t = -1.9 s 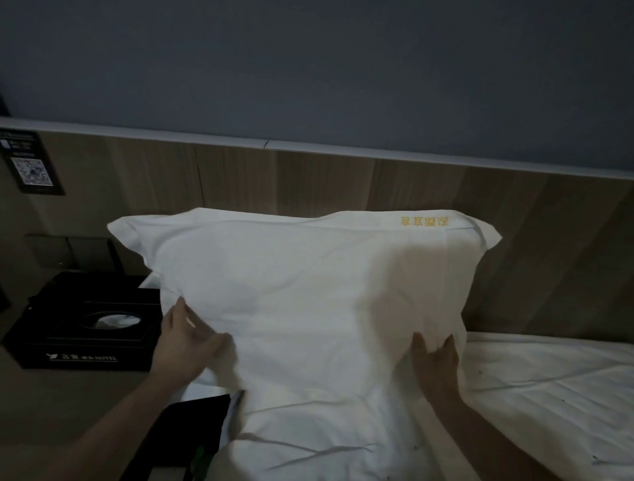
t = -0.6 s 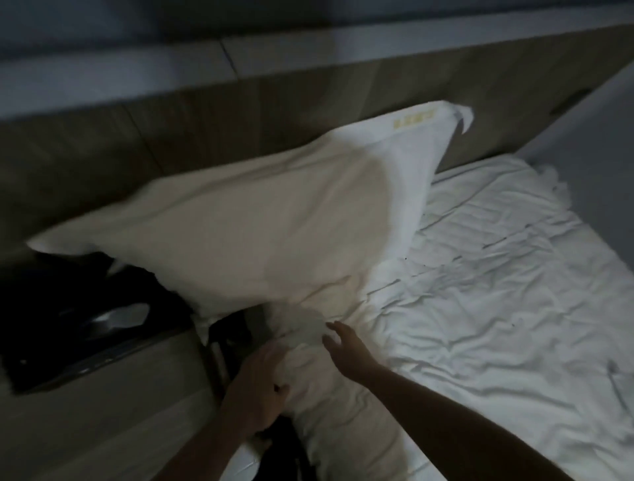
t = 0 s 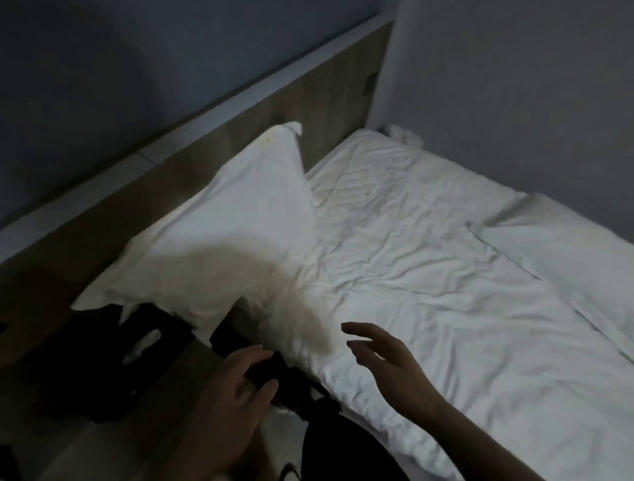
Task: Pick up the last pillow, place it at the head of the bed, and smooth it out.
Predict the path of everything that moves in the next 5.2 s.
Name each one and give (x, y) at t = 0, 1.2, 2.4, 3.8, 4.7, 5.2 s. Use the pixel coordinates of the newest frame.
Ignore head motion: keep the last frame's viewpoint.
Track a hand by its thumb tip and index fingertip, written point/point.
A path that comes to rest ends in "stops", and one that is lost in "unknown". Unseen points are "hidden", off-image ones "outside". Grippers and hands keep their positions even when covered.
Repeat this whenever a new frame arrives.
left hand: (278, 390)/(279, 362) outside outside outside outside outside

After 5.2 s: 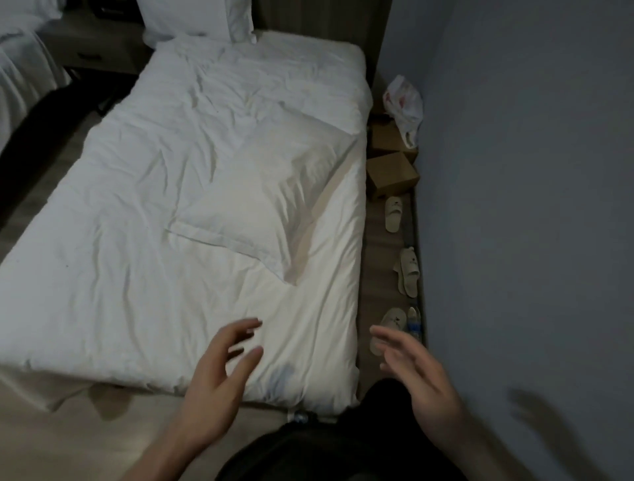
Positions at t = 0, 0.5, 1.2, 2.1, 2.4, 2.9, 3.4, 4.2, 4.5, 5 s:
white pillow: (266, 188) (266, 188) (266, 188) (266, 188) (266, 188) (279, 177) (297, 131) (311, 134) (308, 104) (312, 57)
left hand: (260, 342)/(262, 321) (348, 283)/(346, 266) (328, 212)/(322, 203) (280, 215)/(272, 232) (276, 216)/(263, 235) (277, 213)/(278, 227) (233, 100)/(237, 115) (251, 110)/(251, 129) (240, 66)/(239, 80) (280, 28)/(287, 35)
right hand: (388, 351)/(374, 333) (430, 255)/(418, 243) (411, 172)/(401, 167) (347, 129)/(341, 130) (339, 133)/(338, 137) (330, 144)/(331, 154) (337, 53)/(344, 68) (339, 74)/(340, 75) (337, 40)/(348, 36) outside

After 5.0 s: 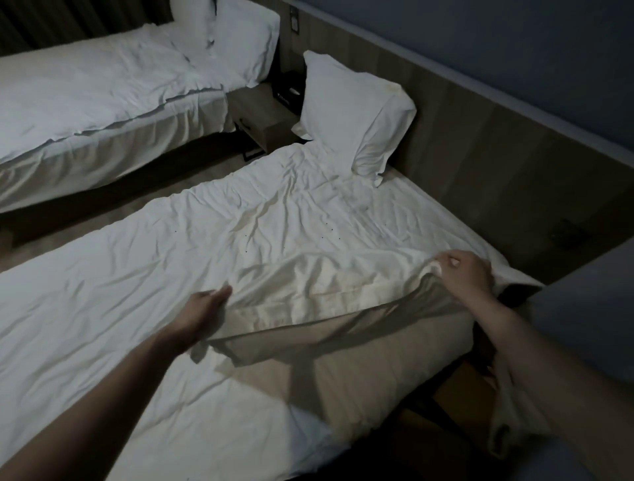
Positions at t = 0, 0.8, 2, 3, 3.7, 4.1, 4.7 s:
white pillow: (332, 303) (350, 324) (379, 272) (401, 247) (477, 177) (488, 170) (488, 188)
left hand: (236, 289)/(236, 305) (292, 364)/(279, 366) (345, 214)/(373, 187) (387, 163)/(379, 168) (432, 120)/(426, 124) (449, 111)/(443, 116) (454, 147)/(459, 133)
right hand: (432, 261)/(436, 265) (399, 270)/(399, 268) (379, 251)/(375, 245) (460, 245)/(463, 255) (540, 162)/(550, 170) (545, 152)/(558, 157) (537, 185)/(543, 184)

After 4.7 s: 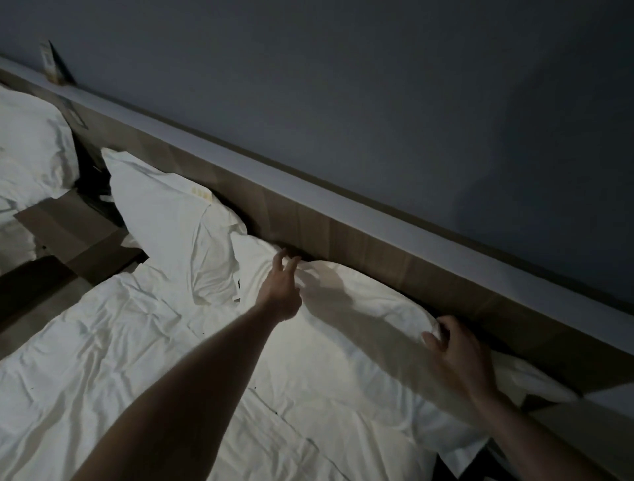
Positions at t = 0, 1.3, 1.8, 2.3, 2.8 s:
white pillow: (362, 347) (380, 358) (385, 353) (382, 344) (388, 357)
left hand: (296, 291)/(298, 263) (323, 303)/(318, 267) (327, 270)/(332, 249) (321, 244)/(321, 242) (333, 329)/(324, 289)
right hand: (426, 336)/(434, 330) (449, 358)/(451, 331) (460, 341)/(458, 330) (468, 324)/(468, 322) (449, 375)/(463, 344)

